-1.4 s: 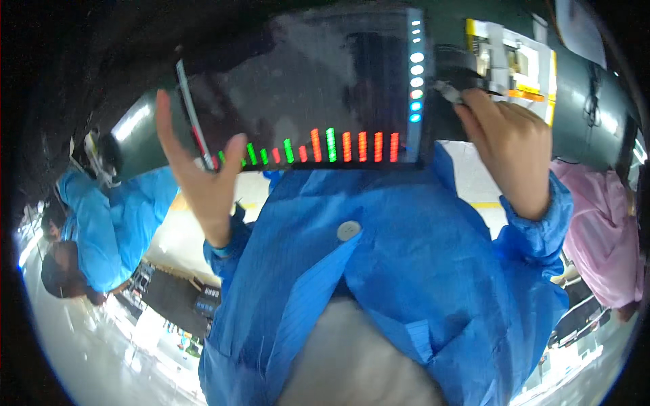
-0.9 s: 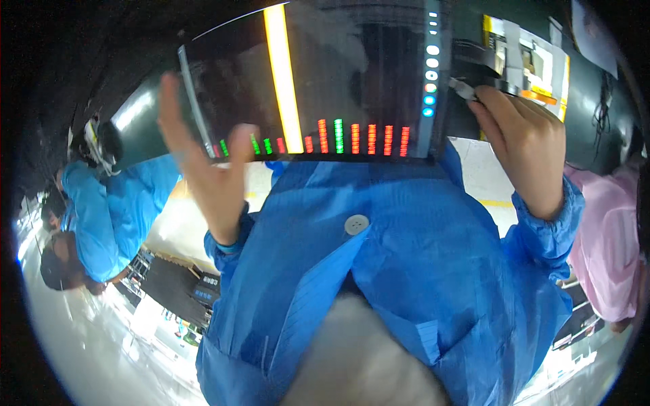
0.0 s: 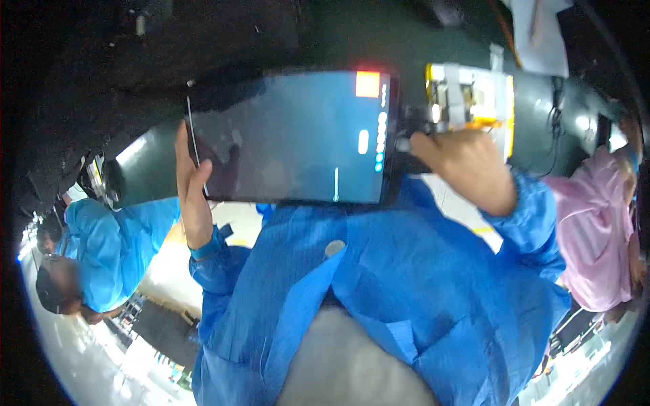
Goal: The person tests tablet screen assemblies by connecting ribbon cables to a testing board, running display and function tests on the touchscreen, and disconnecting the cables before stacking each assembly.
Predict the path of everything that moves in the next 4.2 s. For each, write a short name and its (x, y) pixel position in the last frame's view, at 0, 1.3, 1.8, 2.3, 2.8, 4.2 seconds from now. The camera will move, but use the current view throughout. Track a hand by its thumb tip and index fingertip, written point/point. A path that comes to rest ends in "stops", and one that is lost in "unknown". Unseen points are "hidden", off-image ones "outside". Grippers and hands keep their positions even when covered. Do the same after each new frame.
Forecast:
tablet screen assembly: (292, 137) (291, 137) (291, 137) (295, 146) (310, 151) (293, 142)
white USB cable: (404, 145) (438, 131) (417, 142) (392, 155) (417, 170) (395, 164)
left hand: (206, 165)/(187, 125) (148, 191)/(131, 175) (401, 100)/(388, 43) (385, 135)/(371, 82) (421, 150)/(422, 60) (199, 152)/(184, 119)
right hand: (426, 156)/(427, 149) outside (438, 163)/(434, 146) (419, 167)/(418, 156) (427, 184)/(428, 177) (418, 172)/(420, 163)

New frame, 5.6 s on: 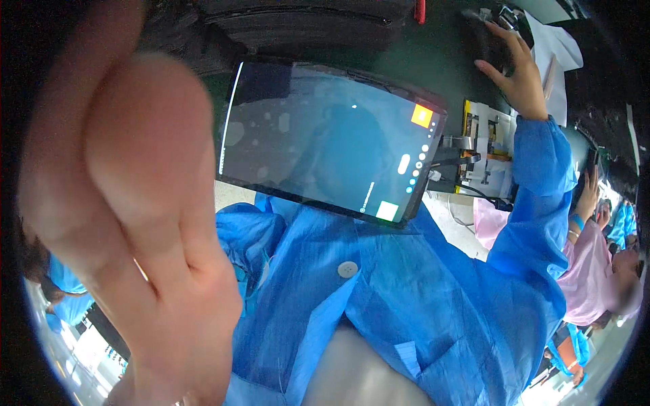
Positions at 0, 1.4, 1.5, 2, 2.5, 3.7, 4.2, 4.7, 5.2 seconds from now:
white USB cable: (435, 176) (468, 171) (477, 171) (485, 214) (487, 240) (460, 171) (453, 169) (460, 180) (461, 173)
right hand: (487, 60)/(493, 25) (445, 196)/(446, 184) (447, 200)/(449, 190) (518, 242)/(494, 234) (530, 249)/(526, 237) (433, 193)/(446, 190) (429, 193)/(438, 187) (428, 190)/(435, 181) (436, 192)/(434, 180)

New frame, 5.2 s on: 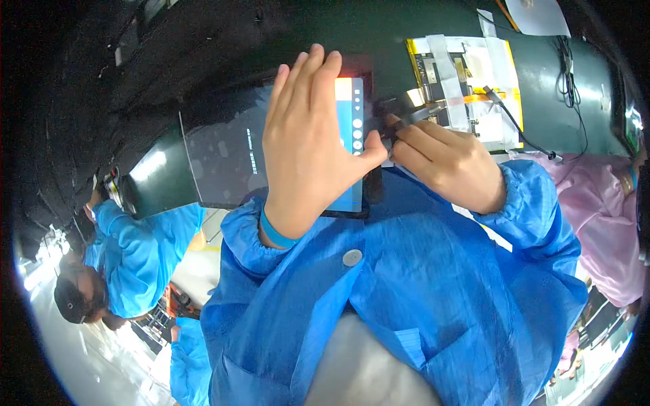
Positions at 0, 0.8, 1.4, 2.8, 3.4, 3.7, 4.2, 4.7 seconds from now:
tablet screen assembly: (276, 144) (287, 145) (291, 142) (285, 145) (286, 146) (289, 141) (292, 140) (285, 143)
white USB cable: (388, 147) (405, 186) (400, 150) (408, 149) (398, 153) (388, 155) (386, 158) (510, 196)
left hand: (359, 127)/(345, 56) (348, 121)/(312, 38) (184, 155)/(178, 128) (378, 129)/(333, 64) (367, 131)/(343, 63) (363, 129)/(342, 62) (362, 133)/(343, 68) (347, 197)/(325, 105)
right hand: (417, 162)/(409, 149) (414, 193)/(415, 174) (411, 164)/(417, 151) (416, 164)/(414, 152) (417, 168)/(407, 153) (417, 167)/(401, 150) (416, 166)/(400, 149) (500, 199)/(496, 196)

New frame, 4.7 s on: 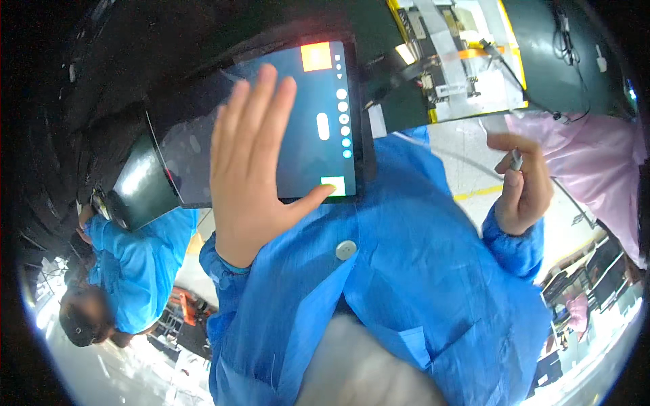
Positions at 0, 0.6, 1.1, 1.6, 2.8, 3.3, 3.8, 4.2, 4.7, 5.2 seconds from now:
tablet screen assembly: (259, 127) (259, 127) (259, 127) (259, 127) (212, 164) (196, 162) (233, 142) (188, 186) (211, 168) (242, 144)
white USB cable: (516, 160) (406, 136) (406, 136) (406, 136) hidden hidden hidden hidden hidden hidden
red pen: hidden hidden hidden hidden outside outside outside outside (340, 256) (390, 229)
left hand: (330, 178)/(286, 73) (353, 197)/(373, 158) (349, 117)/(358, 46) (427, 47)/(424, 44) (227, 195)/(231, 184) (151, 132)/(148, 78) (228, 93)/(228, 32) (122, 210)/(113, 175) (228, 216)/(151, 169) (243, 205)/(163, 156)
right hand: (506, 164)/(501, 161) (463, 43)/(433, 40) (418, 19)/(408, 28) (463, 86)/(441, 65) (392, 214)/(336, 188) (328, 140)/(282, 132) outside unknown

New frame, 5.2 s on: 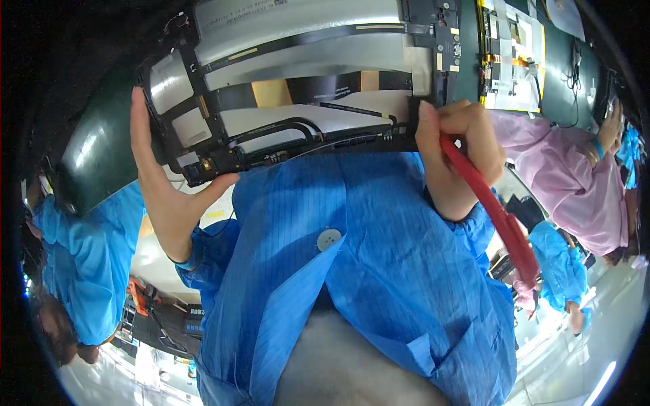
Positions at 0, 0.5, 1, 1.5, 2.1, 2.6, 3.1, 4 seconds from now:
tablet screen assembly: (300, 81) (352, 50) hidden hidden hidden hidden hidden hidden
red pen: (490, 203) (487, 160) (603, 195) hidden hidden hidden hidden hidden
left hand: (243, 172)/(145, 95) (274, 148)/(172, 67) unknown
right hand: (428, 107)/(447, 130) (482, 101)/(477, 86) (603, 164)/(603, 162) unknown

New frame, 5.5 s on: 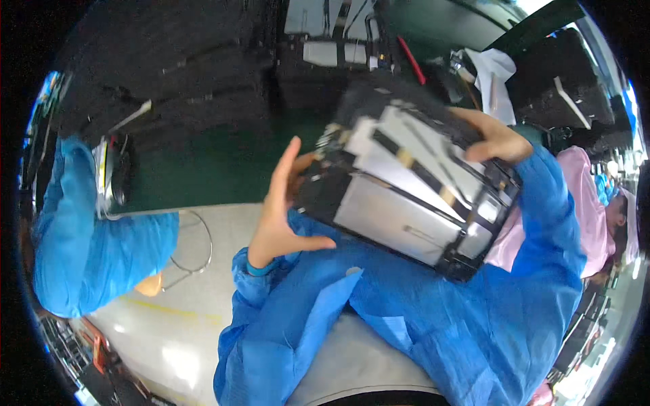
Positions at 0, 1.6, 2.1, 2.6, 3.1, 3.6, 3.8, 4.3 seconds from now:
tablet screen assembly: (408, 178) (381, 170) (378, 170) (371, 169) (307, 183) (411, 151) (386, 161) (399, 158)
left hand: (342, 247)/(295, 138) (361, 181)/(371, 151) (345, 174)/(363, 157) (299, 190)/(294, 149) (306, 204)/(270, 136) (417, 218)/(458, 139) (408, 212)/(443, 162) (451, 161)/(452, 145)
right hand: (470, 161)/(440, 113) (403, 228)/(398, 200) (386, 223)/(374, 197) (360, 186)/(357, 149) (355, 177)/(377, 95) (437, 156)/(428, 109) (445, 173)/(447, 137) (455, 181)/(467, 155)

